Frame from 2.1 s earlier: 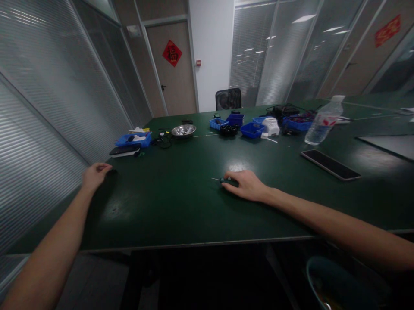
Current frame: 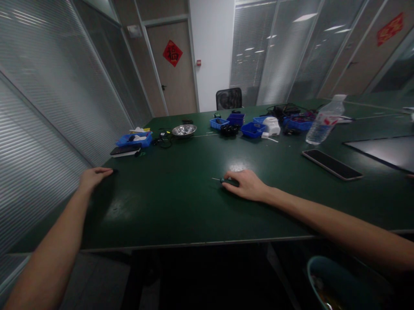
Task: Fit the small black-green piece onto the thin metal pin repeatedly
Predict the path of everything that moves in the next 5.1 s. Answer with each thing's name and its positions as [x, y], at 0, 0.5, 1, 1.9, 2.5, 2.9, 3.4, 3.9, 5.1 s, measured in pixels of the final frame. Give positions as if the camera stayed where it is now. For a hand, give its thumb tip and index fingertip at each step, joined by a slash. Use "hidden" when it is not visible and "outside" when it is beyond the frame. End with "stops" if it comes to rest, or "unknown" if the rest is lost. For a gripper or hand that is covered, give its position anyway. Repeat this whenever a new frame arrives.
small black plastic piece: hidden [115, 172] [116, 171] [146, 171] [168, 170] [211, 185] [209, 186] stops

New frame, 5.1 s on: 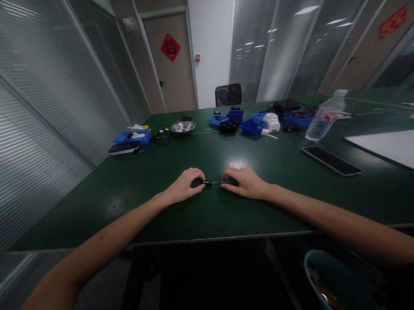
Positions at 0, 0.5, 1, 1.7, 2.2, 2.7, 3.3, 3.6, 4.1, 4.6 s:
tiny green insert: [207, 182] [207, 182] [208, 182] [208, 183] hidden hidden [215, 178] stops
right hand: [223, 187]/[224, 181] [223, 187]/[222, 181] [224, 186]/[222, 181] [223, 189]/[222, 184] [226, 189]/[222, 182] [224, 186]/[225, 183] [226, 180]/[225, 174] stops

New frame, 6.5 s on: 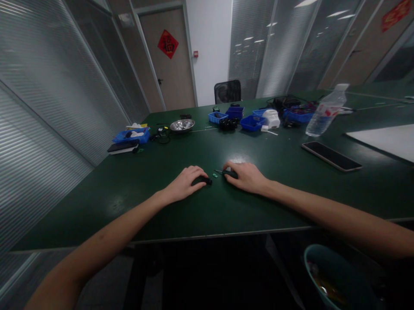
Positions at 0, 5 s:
small black plastic piece: [207, 181] [103, 171]
left hand: [206, 184]/[209, 180] [101, 170]/[100, 169]

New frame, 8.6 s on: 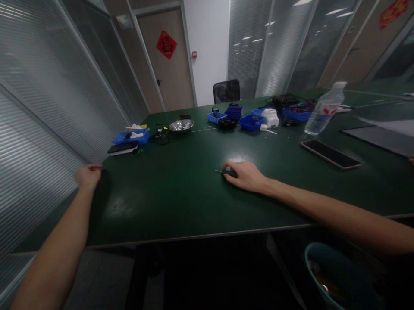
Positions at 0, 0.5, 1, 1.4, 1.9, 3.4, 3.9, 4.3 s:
small dark-handled screwdriver with thin metal pin: [228, 172] [228, 172] [228, 173] [229, 173] [228, 174] [226, 184] [227, 180] [229, 175]
small black plastic piece: hidden hidden hidden hidden [189, 172] [206, 185] [206, 185] [204, 189]
left hand: [99, 169]/[101, 168] [107, 169]/[105, 170] [106, 170]/[103, 168] [105, 171]/[101, 174] [188, 175]/[189, 172] [202, 188]/[204, 186] stops
right hand: [226, 176]/[224, 170] [226, 176]/[224, 170] [226, 176]/[224, 170] [226, 176]/[224, 170] [225, 177]/[222, 171] [225, 190]/[219, 183] [225, 184]/[220, 178] [226, 178]/[223, 173]

